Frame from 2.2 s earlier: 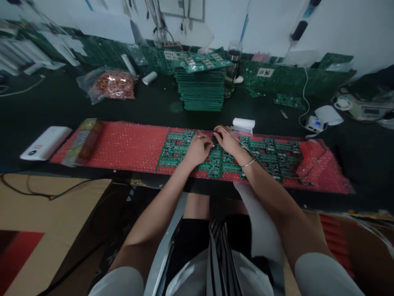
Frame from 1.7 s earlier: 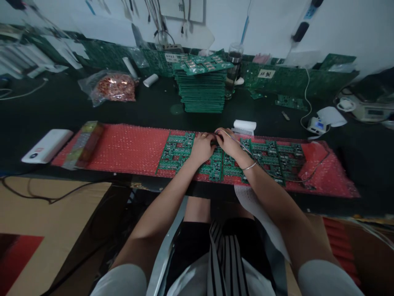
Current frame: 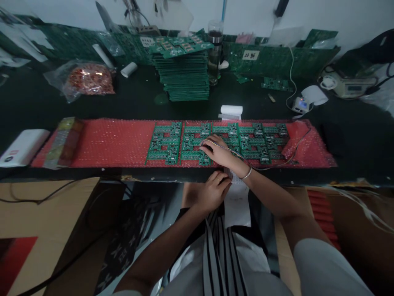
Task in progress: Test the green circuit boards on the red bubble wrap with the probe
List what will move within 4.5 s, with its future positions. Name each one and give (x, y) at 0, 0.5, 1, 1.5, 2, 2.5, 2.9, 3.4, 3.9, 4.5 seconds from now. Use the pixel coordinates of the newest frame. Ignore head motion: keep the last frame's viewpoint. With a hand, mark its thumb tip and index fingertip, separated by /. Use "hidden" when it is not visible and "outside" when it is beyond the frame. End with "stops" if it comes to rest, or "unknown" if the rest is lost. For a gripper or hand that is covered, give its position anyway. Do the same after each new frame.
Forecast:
test probe with thin wires: (201, 145) (201, 146) (201, 146) (200, 146) (200, 146) (189, 141) (189, 142) (188, 141) (190, 141) (191, 140)
left hand: (231, 184)/(234, 183) (230, 186)/(233, 187) (199, 162)/(202, 162) (199, 158)/(202, 159) (205, 169)/(206, 162) (209, 172)/(208, 161) (208, 172)/(208, 160) (208, 171)/(207, 161) (222, 175)/(222, 172) (234, 184)/(236, 183)
right hand: (199, 147)/(200, 148) (200, 147)/(201, 149) (200, 147)/(201, 148) (200, 147)/(200, 148) (198, 147)/(199, 148) (191, 142)/(187, 145) (191, 143)/(186, 147) (190, 142)/(186, 147) (190, 143)/(188, 145) (190, 142)/(188, 143)

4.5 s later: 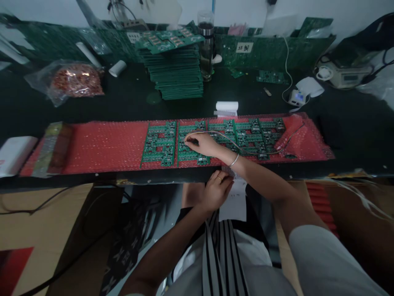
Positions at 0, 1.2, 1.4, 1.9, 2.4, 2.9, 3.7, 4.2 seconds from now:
test probe with thin wires: (187, 140) (190, 135) (187, 136) (181, 140) (181, 139) (181, 140) (182, 140) (189, 131)
left hand: (233, 182)/(234, 181) (179, 135)/(182, 137) (179, 136)/(182, 138) (178, 137)/(181, 140) (179, 137)/(183, 139) (180, 137)/(183, 140) (177, 137)/(182, 139) (166, 133)/(172, 133)
right hand: (185, 142)/(184, 143) (193, 132)/(192, 136) (191, 135)/(189, 139) (185, 143)/(183, 145) (186, 144)/(184, 147) (185, 146)/(184, 147) (187, 144)/(185, 147) (189, 129)/(190, 131)

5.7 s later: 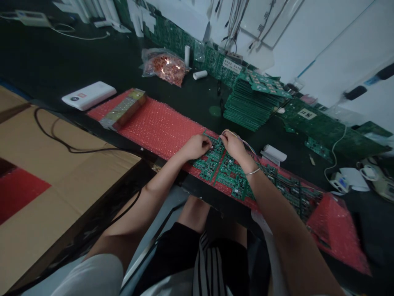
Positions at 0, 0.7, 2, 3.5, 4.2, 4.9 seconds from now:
test probe with thin wires: (221, 136) (221, 135) (225, 134) (250, 161) (229, 164) (211, 157)
left hand: (210, 146)/(212, 148) (214, 144)/(217, 148) (215, 144)/(217, 148) (266, 237)/(266, 231) (265, 240)/(263, 238) (231, 211)/(234, 214)
right hand: (221, 136)/(220, 139) (221, 135)/(220, 138) (226, 133)/(223, 134) (250, 162)/(246, 165) (229, 166)/(224, 166) (210, 159)/(213, 163)

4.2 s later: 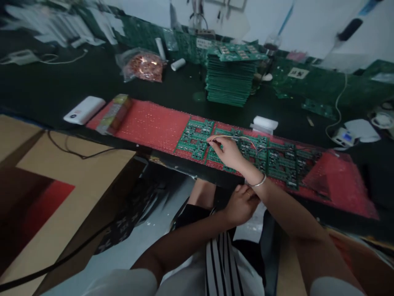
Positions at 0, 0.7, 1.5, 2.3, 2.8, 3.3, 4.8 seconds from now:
test probe with thin wires: (210, 141) (196, 139) (196, 141) (197, 137) (256, 142) (260, 143) (194, 124)
left hand: (259, 202)/(258, 201) (217, 182)/(221, 184) (194, 153)/(197, 155) (200, 160)/(201, 153) (259, 225)/(258, 219) (259, 205)/(264, 204) (214, 172)/(218, 175)
right hand: (210, 142)/(207, 144) (194, 141)/(199, 145) (195, 141)/(198, 144) (197, 138)/(198, 141) (256, 140)/(256, 144) (265, 141)/(261, 144) (195, 126)/(191, 128)

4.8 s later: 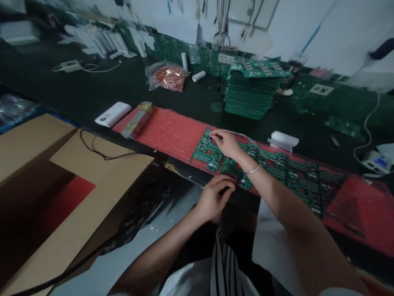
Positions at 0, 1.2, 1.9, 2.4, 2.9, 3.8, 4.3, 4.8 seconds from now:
test probe with thin wires: (212, 134) (204, 143) (204, 143) (203, 142) (284, 86) hidden hidden hidden
long red bubble wrap sheet: (222, 154) (222, 154) (222, 154) (222, 154) (222, 154) (225, 152) (230, 153) (227, 153)
green circuit board panel: (332, 195) (332, 195) (332, 195) (332, 195) (332, 195) (332, 195) (332, 195) (344, 198)
right hand: (213, 137)/(209, 138) (205, 145)/(205, 146) (204, 146)/(205, 147) (206, 144)/(206, 145) (282, 89)/(280, 93) (341, 204)/(349, 190) outside/(393, 222) (360, 217)/(352, 200)

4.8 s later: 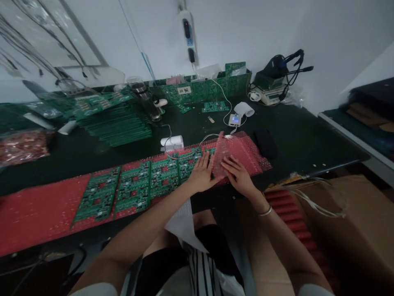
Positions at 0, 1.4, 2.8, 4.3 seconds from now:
long red bubble wrap sheet: (139, 187) (119, 192) (124, 191) (117, 193)
green circuit board panel: (191, 167) (183, 156) (199, 200) (195, 169)
left hand: (221, 179)/(213, 157) (179, 148)/(182, 148) (200, 182)/(195, 178) (179, 182)/(182, 171)
right hand: (229, 172)/(220, 164) (220, 165)/(220, 156) (221, 165)/(220, 156) (198, 163)/(196, 148)

